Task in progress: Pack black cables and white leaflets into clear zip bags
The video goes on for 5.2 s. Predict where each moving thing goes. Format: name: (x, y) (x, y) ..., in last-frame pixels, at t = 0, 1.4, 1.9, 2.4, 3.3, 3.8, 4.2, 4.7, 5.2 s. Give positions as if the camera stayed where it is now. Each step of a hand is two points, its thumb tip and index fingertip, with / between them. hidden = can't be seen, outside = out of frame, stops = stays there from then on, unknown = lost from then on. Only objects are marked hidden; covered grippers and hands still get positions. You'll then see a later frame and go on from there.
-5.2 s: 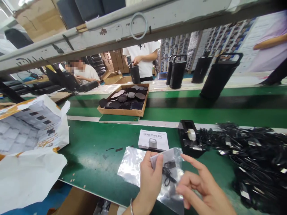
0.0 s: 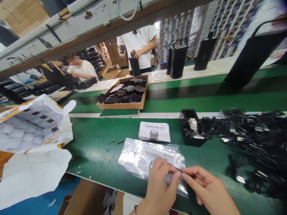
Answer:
clear zip bag: (159, 161) (195, 185) (183, 179) (173, 175) (142, 149) (140, 150) (151, 153) (157, 160) (92, 207)
white leaflet: (158, 160) (191, 192) (181, 181) (172, 173) (143, 147) (141, 148) (152, 150) (157, 157) (92, 205)
coiled black cable: (178, 171) (184, 200) (176, 189) (168, 180) (141, 157) (139, 158) (152, 160) (158, 169) hidden
left hand: (174, 173)/(178, 177) (182, 174)/(199, 179) unknown

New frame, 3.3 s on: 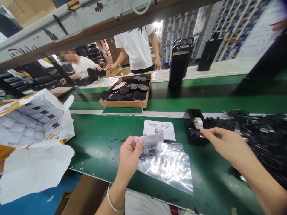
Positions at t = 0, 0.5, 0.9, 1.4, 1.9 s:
clear zip bag: (149, 146) (148, 147) (159, 150) (165, 157) (98, 203)
white leaflet: (150, 144) (149, 145) (160, 147) (165, 154) (98, 201)
coiled black cable: (148, 154) (146, 155) (161, 158) (166, 166) hidden
left hand: (143, 138)/(143, 143) (141, 139)/(141, 144) (153, 142)/(154, 149) (158, 149)/(159, 156) (93, 201)/(93, 187)
right hand: (201, 129)/(202, 135) (204, 145)/(204, 149) (190, 169)/(184, 149) (167, 160)/(176, 157) (170, 138)/(162, 133)

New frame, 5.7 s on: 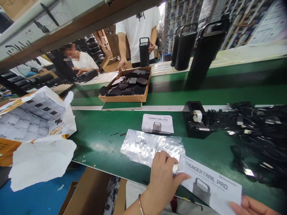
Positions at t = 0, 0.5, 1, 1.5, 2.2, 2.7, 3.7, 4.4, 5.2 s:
clear zip bag: (155, 152) (159, 151) (159, 156) (164, 160) (180, 156) (177, 158) (166, 148) (165, 146) (165, 154)
white leaflet: hidden (183, 165) (156, 156) (156, 156) (180, 153) (176, 154) (166, 145) (166, 145) (165, 149)
coiled black cable: hidden hidden (235, 160) (191, 168) (177, 163) (171, 166) (162, 155) (165, 152) (168, 165)
left hand: (183, 173)/(178, 163) (180, 166)/(185, 168) (173, 162)/(178, 166) (176, 160)/(179, 165) (156, 137)/(155, 129) (170, 143)/(169, 148) (159, 133)/(157, 131) (160, 133)/(161, 138) (162, 141)/(163, 146)

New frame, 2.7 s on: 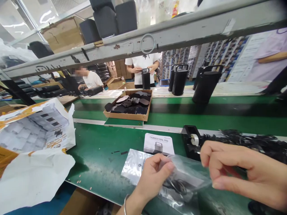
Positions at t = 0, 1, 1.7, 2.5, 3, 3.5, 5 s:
clear zip bag: (182, 178) (169, 169) (168, 168) (169, 176) (159, 175) (96, 212) hidden
white leaflet: (180, 175) (169, 167) (169, 167) (168, 171) (158, 171) hidden hidden
coiled black cable: (176, 186) (166, 176) (168, 174) (172, 189) (160, 184) hidden hidden
clear zip bag: hidden hidden hidden hidden hidden (161, 180) (155, 171)
left hand: (174, 163)/(173, 168) (163, 153)/(160, 151) (164, 154)/(164, 158) (165, 161)/(166, 167) (151, 162)/(151, 168) (97, 205)/(100, 197) (169, 179)/(173, 185)
right hand: (208, 176)/(221, 185) (186, 161)/(175, 160) (198, 156)/(198, 160) (170, 168)/(181, 171) (168, 181)/(173, 176) (168, 150)/(163, 148) unknown

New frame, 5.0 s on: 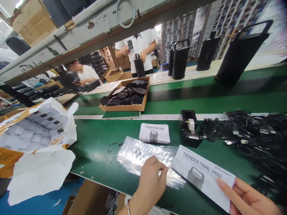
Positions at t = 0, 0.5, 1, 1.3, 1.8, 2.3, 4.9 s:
clear zip bag: (150, 160) (148, 159) (149, 159) (148, 159) (148, 159) (148, 158) (153, 165)
white leaflet: hidden hidden (196, 193) (193, 190) (191, 188) (192, 185) (144, 165)
left hand: (163, 167)/(168, 172) (165, 169)/(169, 172) (169, 177)/(169, 174) (172, 179)/(169, 170) (165, 171)/(166, 171) (167, 176)/(167, 172) (160, 176)/(167, 176)

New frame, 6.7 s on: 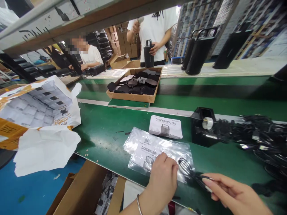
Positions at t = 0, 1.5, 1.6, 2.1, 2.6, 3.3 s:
clear zip bag: (159, 160) (190, 160) (200, 181) (219, 192) (202, 177) (192, 168)
white leaflet: (152, 158) (189, 153) (200, 173) (214, 191) (200, 173) (188, 164)
coiled black cable: (194, 174) (193, 175) (199, 200) (213, 198) (197, 184) (192, 180)
left hand: (172, 166)/(178, 171) (186, 176)/(178, 130) (202, 190)/(193, 149) (207, 175)/(215, 177) (189, 161)/(201, 161) (187, 153)/(184, 159)

